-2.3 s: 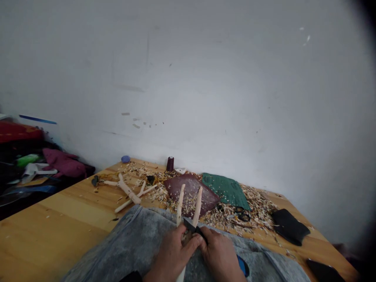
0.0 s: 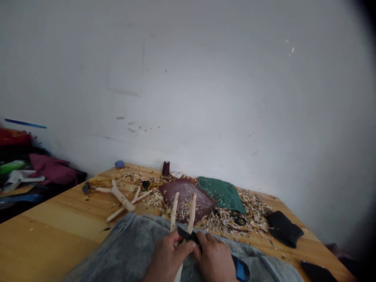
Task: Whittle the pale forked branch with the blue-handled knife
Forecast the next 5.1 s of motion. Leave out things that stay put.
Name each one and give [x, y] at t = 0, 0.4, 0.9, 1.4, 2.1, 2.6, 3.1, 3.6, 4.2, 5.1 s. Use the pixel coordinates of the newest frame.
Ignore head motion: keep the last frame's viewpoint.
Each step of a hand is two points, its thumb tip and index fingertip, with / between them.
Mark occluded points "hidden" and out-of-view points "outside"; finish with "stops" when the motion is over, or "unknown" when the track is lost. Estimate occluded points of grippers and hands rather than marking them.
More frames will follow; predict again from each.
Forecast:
pale forked branch: [181, 243] [183, 242] [188, 243] [191, 242] [189, 242] [190, 245] [185, 238] [182, 240] [180, 244] [181, 245]
blue-handled knife: [195, 239] [205, 227] [201, 240] [202, 239] [204, 240] [202, 243] [218, 234] [196, 241] [194, 243] [194, 240]
left hand: [192, 242]/[191, 246] [191, 237]/[183, 253] [191, 242]/[193, 253] [193, 246]/[194, 260] [192, 238]/[191, 254] [194, 243]/[192, 257] [193, 242]/[188, 242] [186, 249]/[189, 239] [194, 246]/[192, 241] [194, 244]/[189, 253]
right hand: [194, 243]/[198, 244] [202, 231]/[205, 227] [198, 241]/[198, 243] [205, 244]/[200, 240] [197, 239]/[195, 236] [204, 250]/[197, 244] [209, 230]/[209, 229] [202, 249]/[195, 243] [200, 250]/[193, 243] [205, 247]/[197, 238]

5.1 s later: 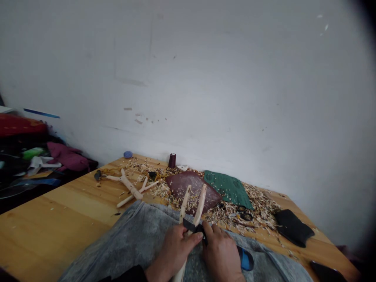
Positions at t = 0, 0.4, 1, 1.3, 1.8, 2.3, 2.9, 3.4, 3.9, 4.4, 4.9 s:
left hand: [200, 234]/[196, 243] [200, 235]/[198, 236] [199, 234]/[198, 233] [198, 234]/[197, 236] [199, 233]/[196, 242] [198, 234]/[197, 236] [198, 233]/[195, 241] [199, 234]/[197, 231] [199, 234]/[195, 237] [198, 235]/[195, 240] [198, 238]/[197, 232]
right hand: [211, 238]/[203, 229] [209, 239]/[201, 233] [209, 239]/[202, 234] [209, 240]/[201, 236] [210, 240]/[203, 235] [209, 241]/[201, 237] [212, 241]/[203, 236] [209, 242]/[200, 237] [211, 241]/[202, 235] stops

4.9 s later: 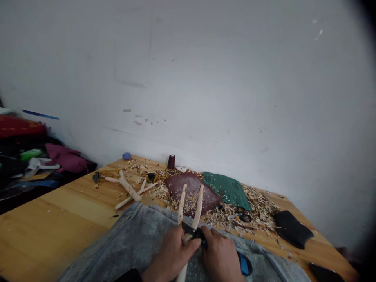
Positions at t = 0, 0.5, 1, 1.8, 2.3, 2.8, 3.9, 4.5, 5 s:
pale forked branch: [187, 237] [187, 237] [185, 238] [184, 239] [185, 239] [187, 234] [183, 241] [184, 238] [181, 230]
blue-handled knife: [200, 234] [200, 234] [199, 236] [199, 236] [199, 236] [204, 230] [198, 234] [199, 231] [212, 220]
left hand: [197, 240]/[196, 234] [198, 240]/[197, 233] [199, 237]/[195, 235] [198, 240]/[199, 240] [198, 239]/[197, 243] [198, 233]/[194, 241] [188, 235]/[190, 223] [189, 232]/[190, 239] [184, 223]/[185, 229]
right hand: [209, 242]/[201, 236] [208, 242]/[200, 235] [207, 243]/[199, 237] [208, 242]/[201, 237] [210, 242]/[202, 238] [210, 238]/[203, 228] [194, 237]/[196, 224] [195, 233]/[196, 223] [206, 219]/[208, 212]

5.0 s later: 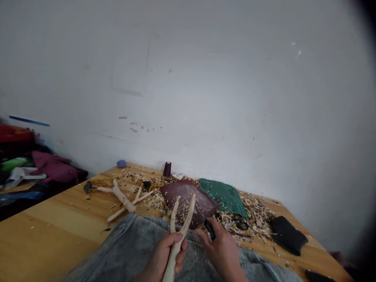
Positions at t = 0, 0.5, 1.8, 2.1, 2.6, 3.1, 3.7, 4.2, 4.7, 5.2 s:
pale forked branch: [178, 242] [181, 239] [195, 231] [195, 232] [187, 230] [187, 235] [185, 233] [188, 236] [186, 233] [186, 231]
blue-handled knife: [210, 230] [196, 231] [213, 229] [211, 228] [204, 233] [201, 233] [204, 228] [205, 226] [198, 233] [198, 231]
left hand: [181, 234]/[182, 241] [186, 240]/[185, 239] [200, 224]/[198, 225] [199, 225]/[198, 226] [193, 228]/[194, 230] [193, 231]/[191, 241] [192, 229]/[191, 233] [195, 236]/[194, 234] [187, 228]/[192, 239] [187, 225]/[192, 237]
right hand: [203, 229]/[205, 221] [192, 231]/[188, 229] [206, 225]/[204, 224] [210, 226]/[208, 224] [207, 237]/[200, 227] [206, 237]/[201, 230] [209, 232]/[206, 228] [211, 233]/[206, 228] [204, 238]/[198, 233] [205, 235]/[199, 232]

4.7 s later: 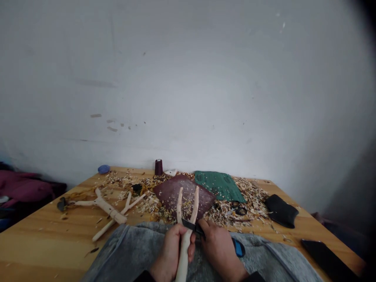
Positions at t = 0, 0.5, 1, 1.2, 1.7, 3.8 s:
blue-handled knife: [199, 230] [199, 229] [201, 227] [204, 221] [200, 231] [220, 211]
right hand: [206, 234]/[199, 230] [206, 231]/[200, 229] [206, 231]/[200, 225] [212, 224]/[206, 220] [206, 235]/[199, 230] [221, 218]/[219, 217]

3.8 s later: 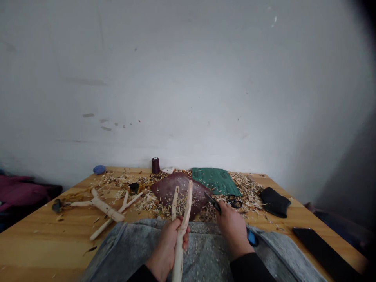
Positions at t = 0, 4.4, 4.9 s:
blue-handled knife: [216, 205] [205, 211] [195, 226]
left hand: [184, 217]/[186, 223] [183, 219]/[188, 232] unknown
right hand: [217, 212]/[215, 211] [215, 217]/[209, 214] [202, 230]/[195, 224]

